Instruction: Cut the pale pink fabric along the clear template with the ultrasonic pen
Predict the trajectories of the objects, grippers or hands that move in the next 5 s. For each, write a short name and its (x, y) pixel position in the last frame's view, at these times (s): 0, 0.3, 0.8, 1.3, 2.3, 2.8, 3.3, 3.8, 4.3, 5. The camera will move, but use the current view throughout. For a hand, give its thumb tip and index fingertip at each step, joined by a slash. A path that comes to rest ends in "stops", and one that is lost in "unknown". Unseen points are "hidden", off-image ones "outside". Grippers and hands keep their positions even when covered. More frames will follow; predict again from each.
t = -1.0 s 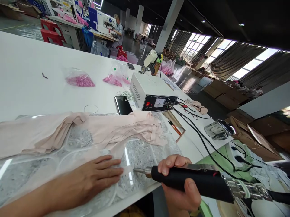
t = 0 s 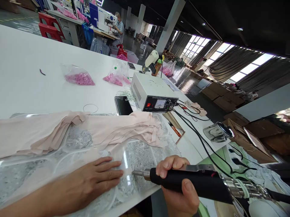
black ultrasonic cutting pen: (193, 182) (193, 182) (188, 178) (187, 177) (180, 180) (181, 184) (189, 186) (200, 177) (201, 175) (195, 166)
pale pink fabric piece: (72, 170) (72, 170) (72, 170) (72, 170) (72, 170) (72, 170) (68, 174) (70, 177) (79, 180) (82, 175)
left hand: (106, 183)/(124, 186) (106, 184)/(125, 186) (105, 185)/(127, 186) (103, 184)/(124, 186) (111, 185)/(122, 184) (110, 185)/(121, 185) (107, 186)/(122, 183) (113, 179)/(124, 173) (120, 175)/(130, 173) (118, 179)/(140, 176)
right hand: (187, 180)/(176, 170) (183, 177)/(174, 170) (180, 172)/(171, 165) (177, 172)/(169, 165) (172, 178)/(163, 167) (170, 183)/(161, 174) (177, 181)/(169, 170) (186, 170)/(180, 162) (186, 168)/(179, 159) (183, 158)/(178, 152)

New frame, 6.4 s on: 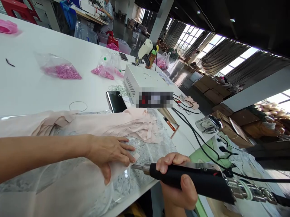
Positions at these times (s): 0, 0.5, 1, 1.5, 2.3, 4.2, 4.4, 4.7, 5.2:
black ultrasonic cutting pen: (191, 180) (189, 177) (187, 176) (188, 178) (181, 184) hidden (168, 198) (181, 209) (191, 206)
pale pink fabric piece: (75, 184) (71, 190) stops
left hand: (108, 181)/(125, 172) (108, 184)/(124, 173) (111, 188)/(123, 176) (111, 189)/(120, 178) (112, 191)/(121, 178) (106, 185)/(119, 180) (106, 184)/(118, 180) (107, 185)/(120, 180) (109, 187)/(122, 182)
right hand: (186, 176)/(176, 165) (183, 173)/(174, 164) (179, 172)/(172, 165) (181, 172)/(172, 163) (172, 177)/(164, 170) unknown

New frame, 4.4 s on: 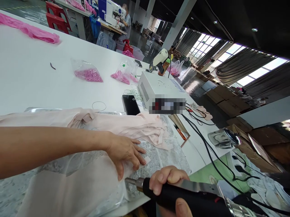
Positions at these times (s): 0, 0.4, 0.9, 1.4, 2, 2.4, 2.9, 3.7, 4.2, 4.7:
black ultrasonic cutting pen: (187, 200) (200, 213) (209, 213) (218, 212) (210, 185) (199, 180) (188, 182) (187, 180) (189, 182) (187, 183)
pale pink fabric piece: (84, 184) (84, 184) (84, 184) (79, 187) (81, 185) (76, 186) (72, 184) (75, 183) stops
left hand: (119, 179)/(131, 177) (120, 181)/(132, 178) (122, 182)/(135, 180) (131, 174)/(136, 176) (109, 208)/(121, 184) (104, 203)/(116, 185) (111, 179)/(117, 173) (116, 174)/(121, 173) (110, 178)/(123, 173) (109, 184)/(125, 174)
right hand: (186, 202)/(172, 183) (194, 212)/(181, 191) unknown

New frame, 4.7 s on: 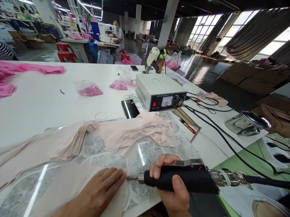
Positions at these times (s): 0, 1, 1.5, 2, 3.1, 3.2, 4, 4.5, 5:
black ultrasonic cutting pen: (180, 178) (178, 180) (176, 181) (178, 178) (184, 187) (185, 187) (181, 184) (179, 186) (177, 202)
pale pink fabric piece: (84, 189) (81, 190) (81, 190) (83, 189) (85, 192) (85, 192) (85, 194) (84, 198) (84, 198)
left hand: (113, 187)/(129, 176) (115, 187)/(131, 176) (115, 186)/(131, 176) (112, 183)/(128, 178) (116, 183)/(127, 180) (116, 185)/(127, 181) (112, 201)/(125, 193) (114, 204)/(124, 196) (115, 204)/(123, 199)
right hand: (177, 175)/(166, 164) (172, 177)/(164, 169) (169, 178)/(161, 169) (167, 175)/(161, 166) (169, 186)/(163, 173) (169, 184)/(163, 171) (165, 177)/(160, 168) (167, 181)/(160, 172) (168, 198)/(158, 187)

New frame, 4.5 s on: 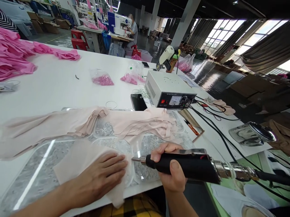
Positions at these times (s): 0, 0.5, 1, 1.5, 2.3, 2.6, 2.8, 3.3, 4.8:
black ultrasonic cutting pen: (185, 166) (183, 176) (180, 176) (181, 184) (180, 185) (189, 177) (190, 178) (185, 184) (167, 162)
pale pink fabric piece: (94, 168) (94, 168) (94, 168) (94, 168) (94, 168) (94, 166) (95, 163) (94, 159) (93, 162)
left hand: (120, 177)/(128, 174) (121, 177)/(127, 176) (121, 181)/(126, 178) (120, 181)/(125, 178) (121, 182)/(125, 178) (114, 168)/(124, 160) (110, 159)/(118, 149) (105, 167)/(117, 161) (108, 185)/(121, 172)
right hand: (175, 161)/(168, 154) (175, 173)/(166, 164) (168, 171)/(161, 164) (171, 183)/(163, 171) (168, 185)/(160, 174) (179, 174)/(171, 162) (182, 174)/(172, 162) (169, 188)/(160, 170) (153, 162)/(150, 150)

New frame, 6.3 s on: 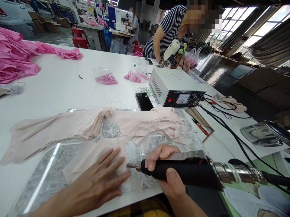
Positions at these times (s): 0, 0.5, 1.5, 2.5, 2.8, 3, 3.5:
black ultrasonic cutting pen: (182, 171) (191, 176) (205, 199) (212, 209) (209, 205) (203, 201) (195, 195)
left hand: (118, 187)/(130, 175) (117, 185)/(131, 176) (117, 183)/(132, 177) (126, 193)/(137, 182) (125, 195)/(136, 182) (126, 197)/(137, 183) (124, 200)/(136, 185)
right hand: (168, 170)/(162, 158) (177, 173)/(171, 163) (196, 202)/(182, 181) (205, 214)/(185, 188) (201, 205)/(182, 184) (195, 202)/(178, 181) (183, 193)/(173, 180)

